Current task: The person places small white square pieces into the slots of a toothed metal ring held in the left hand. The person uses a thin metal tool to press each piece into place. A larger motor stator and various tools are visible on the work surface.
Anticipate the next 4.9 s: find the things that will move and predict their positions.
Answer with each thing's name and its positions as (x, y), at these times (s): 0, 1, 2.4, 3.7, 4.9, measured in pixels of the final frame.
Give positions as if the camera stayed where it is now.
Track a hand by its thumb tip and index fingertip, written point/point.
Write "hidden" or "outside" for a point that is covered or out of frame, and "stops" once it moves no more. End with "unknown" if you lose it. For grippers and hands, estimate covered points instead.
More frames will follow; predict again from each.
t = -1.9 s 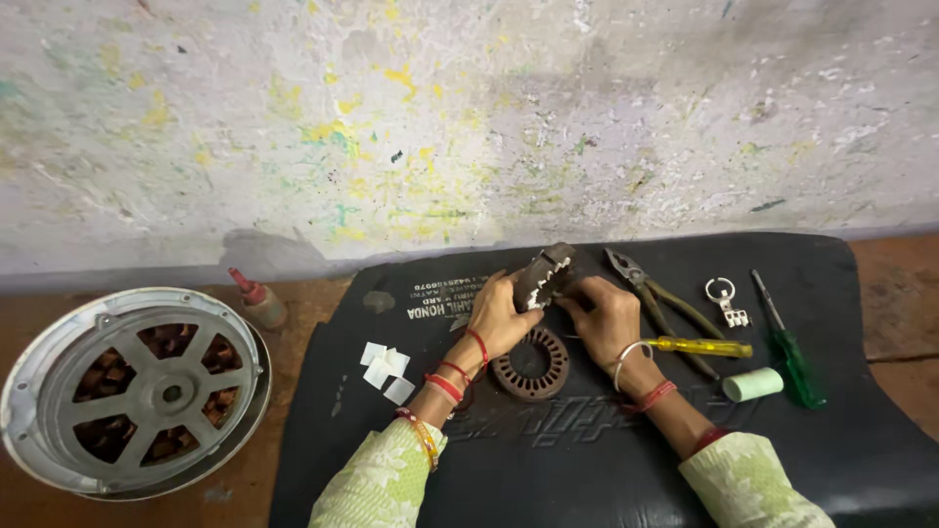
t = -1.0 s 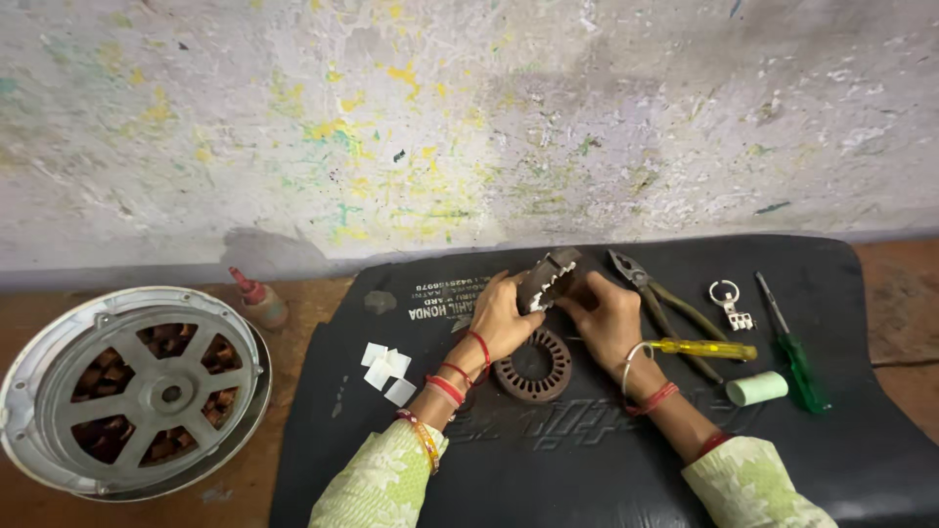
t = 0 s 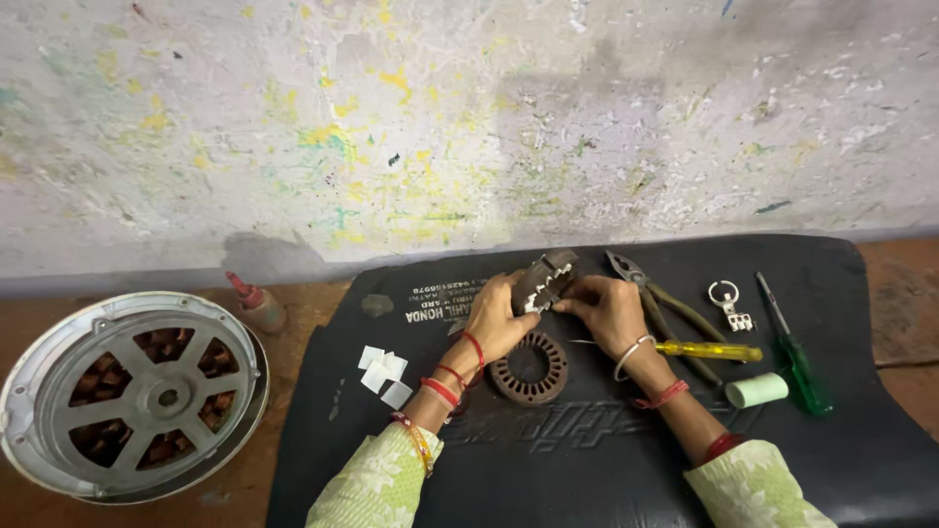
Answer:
yellow-handled screwdriver: (695, 349) (695, 349) (695, 349) (695, 349) (741, 360)
left hand: (535, 315)/(534, 276) (532, 313)/(529, 270) (530, 312)/(524, 262) (407, 365)/(411, 344) (505, 336)/(500, 327)
right hand: (559, 305)/(570, 293) (554, 311)/(571, 273) (555, 309)/(569, 275) (553, 306)/(563, 268) (597, 349)/(607, 326)

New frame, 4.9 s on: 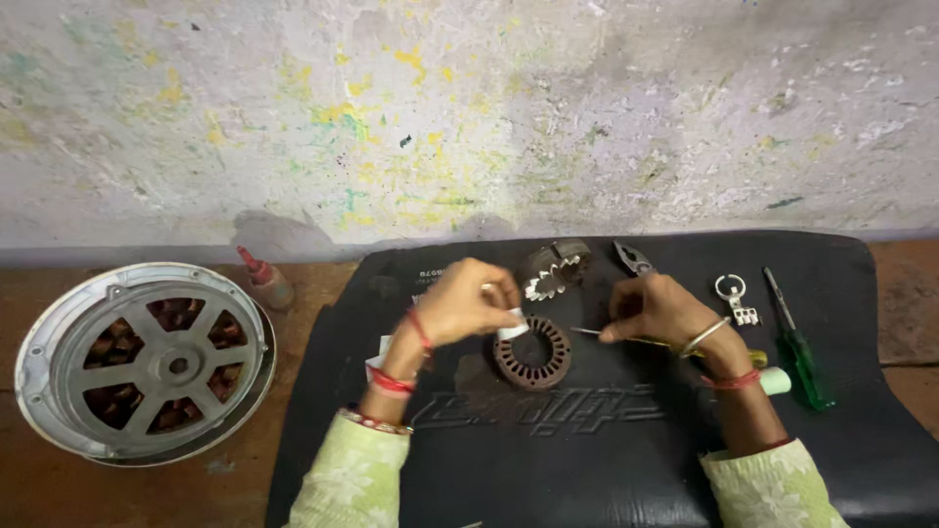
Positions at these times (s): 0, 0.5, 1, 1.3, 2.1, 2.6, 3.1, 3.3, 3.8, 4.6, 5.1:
yellow-handled screwdriver: (754, 358) (750, 351) (742, 336) (727, 337) (720, 334) stops
small white square piece: (512, 326) (556, 338) (557, 325) (560, 322) (559, 323) (561, 326) (561, 328) (564, 327) (562, 329) stops
left hand: (517, 322)/(512, 314) (559, 325)/(558, 315) (556, 328)/(557, 317) (559, 336)/(553, 323) (551, 328)/(548, 324) (552, 342)/(558, 336) (551, 344)/(553, 339) (558, 344)/(560, 335) (551, 341)/(561, 338) (548, 346)/(558, 342) (549, 341)/(552, 342)
right hand: (608, 340)/(619, 318) (610, 322)/(615, 312) (603, 320)/(604, 323) (594, 330)/(588, 330) (589, 323)/(582, 317) (587, 329)/(583, 323) (586, 323)/(581, 317) (585, 326)/(579, 320) (585, 325)/(583, 320) (586, 333)/(586, 330) (586, 350)/(597, 346)

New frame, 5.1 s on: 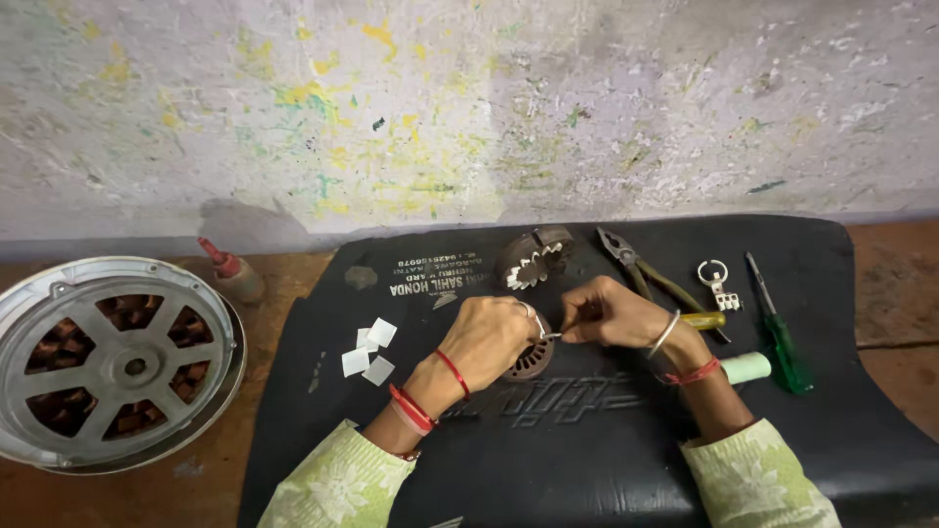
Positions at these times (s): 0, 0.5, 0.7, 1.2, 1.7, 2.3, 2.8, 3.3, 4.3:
small white square piece: (541, 329) (540, 331) (540, 331) (541, 331) (537, 322) (532, 310) (534, 318) stops
left hand: (527, 335)/(530, 335) (526, 340)/(529, 339) (526, 342)/(532, 337) (527, 343)/(533, 338) (525, 334)/(554, 306) (528, 321)/(535, 294) (533, 314)/(523, 307) (535, 315)/(522, 314) (524, 338)/(532, 331)
right hand: (565, 342)/(576, 337) (559, 326)/(562, 321) (556, 328)/(560, 323) (567, 357)/(570, 353) (566, 323)/(567, 318) stops

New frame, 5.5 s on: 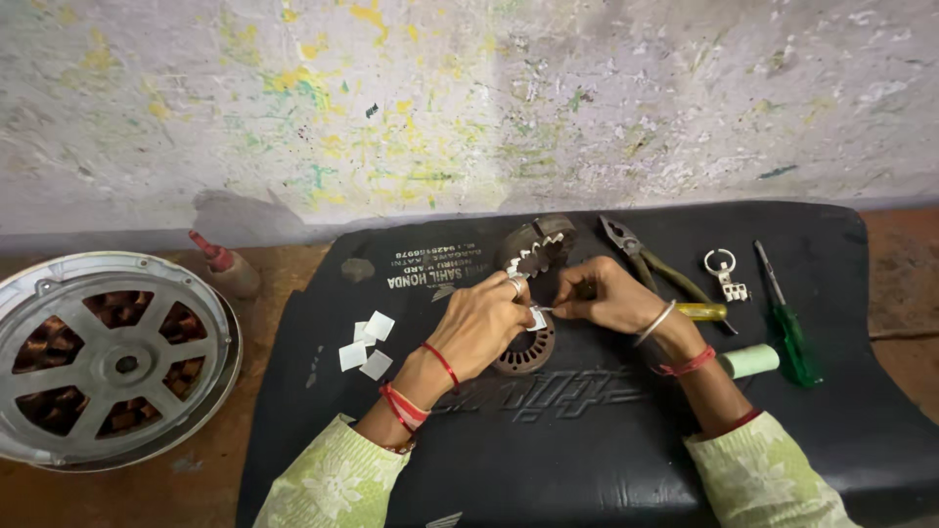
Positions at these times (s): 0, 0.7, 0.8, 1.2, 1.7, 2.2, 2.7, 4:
right hand: (561, 314)/(563, 310) (566, 336)/(572, 334) (564, 324)/(568, 323) (559, 315)/(562, 311) (562, 323)/(567, 319) (563, 327)/(571, 324) (568, 335)/(572, 331) (563, 325)/(568, 323)

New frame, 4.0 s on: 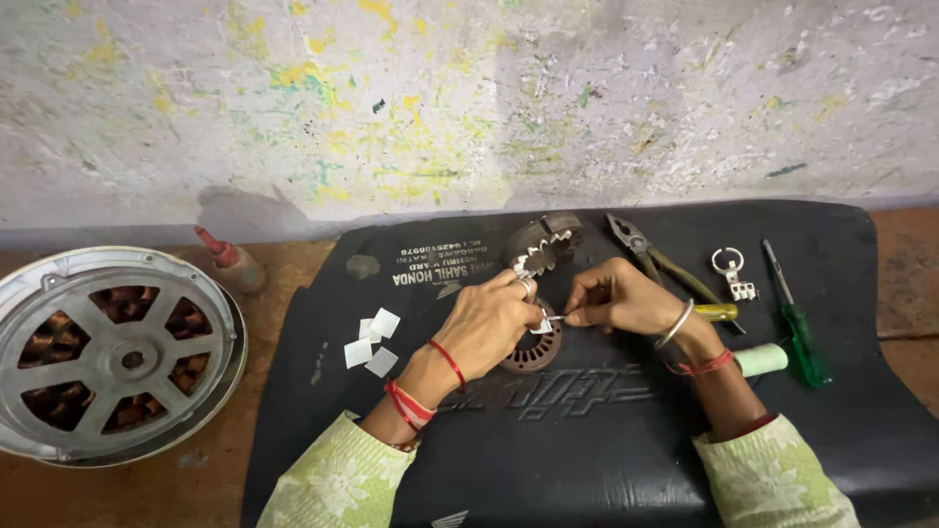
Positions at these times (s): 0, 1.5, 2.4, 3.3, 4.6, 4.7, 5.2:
yellow-handled screwdriver: (709, 312) (689, 298) (705, 308) (695, 339) stops
small white square piece: (541, 323) (539, 325) hidden (533, 294) stops
left hand: (523, 327)/(538, 323) (523, 330)/(537, 326) (531, 322)/(538, 317) (530, 294)/(527, 276) (532, 312)/(528, 285) (531, 308)/(527, 288) (532, 317)/(530, 277)
right hand: (568, 322)/(572, 321) (568, 324)/(573, 319) (576, 308)/(583, 293) (537, 309)/(540, 277) (540, 313)/(541, 281) (542, 312)/(539, 281) (547, 306)/(547, 289)

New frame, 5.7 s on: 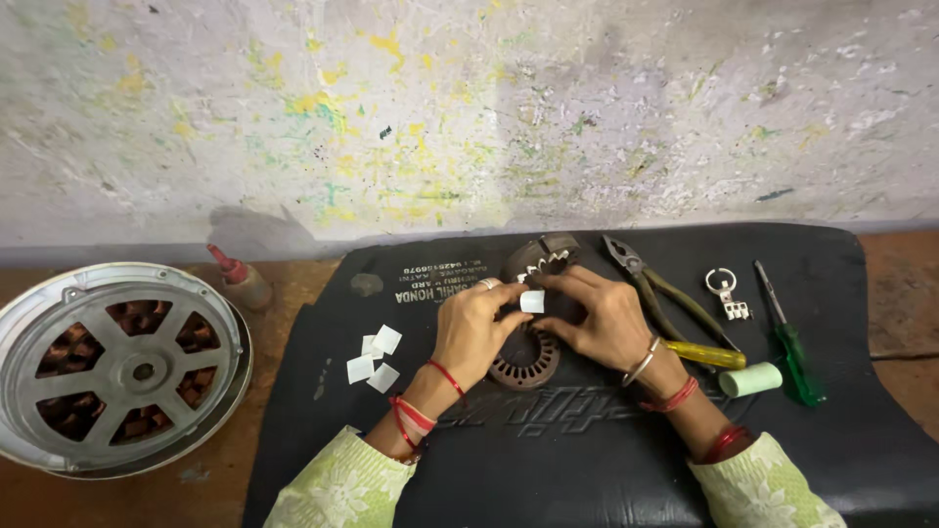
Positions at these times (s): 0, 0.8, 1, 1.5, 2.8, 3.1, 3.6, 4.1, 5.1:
small white square piece: (533, 301) (532, 306) (534, 305) (535, 305) (535, 302) (535, 307) (536, 307) (535, 307) (564, 278)
left hand: (530, 315)/(525, 287) (530, 309)/(526, 299) (530, 308)/(527, 301) (536, 317)/(530, 292) (529, 315)/(530, 290) (535, 313)/(533, 301) (530, 309)/(529, 300) (529, 311)/(532, 300) (511, 274)/(505, 250)
right hand: (541, 326)/(542, 281) (544, 314)/(548, 297) (543, 324)/(544, 292) (549, 310)/(547, 298) (545, 314)/(547, 296) (547, 312)/(547, 301) (546, 312)/(548, 299) (542, 319)/(540, 296) (571, 283)/(577, 273)

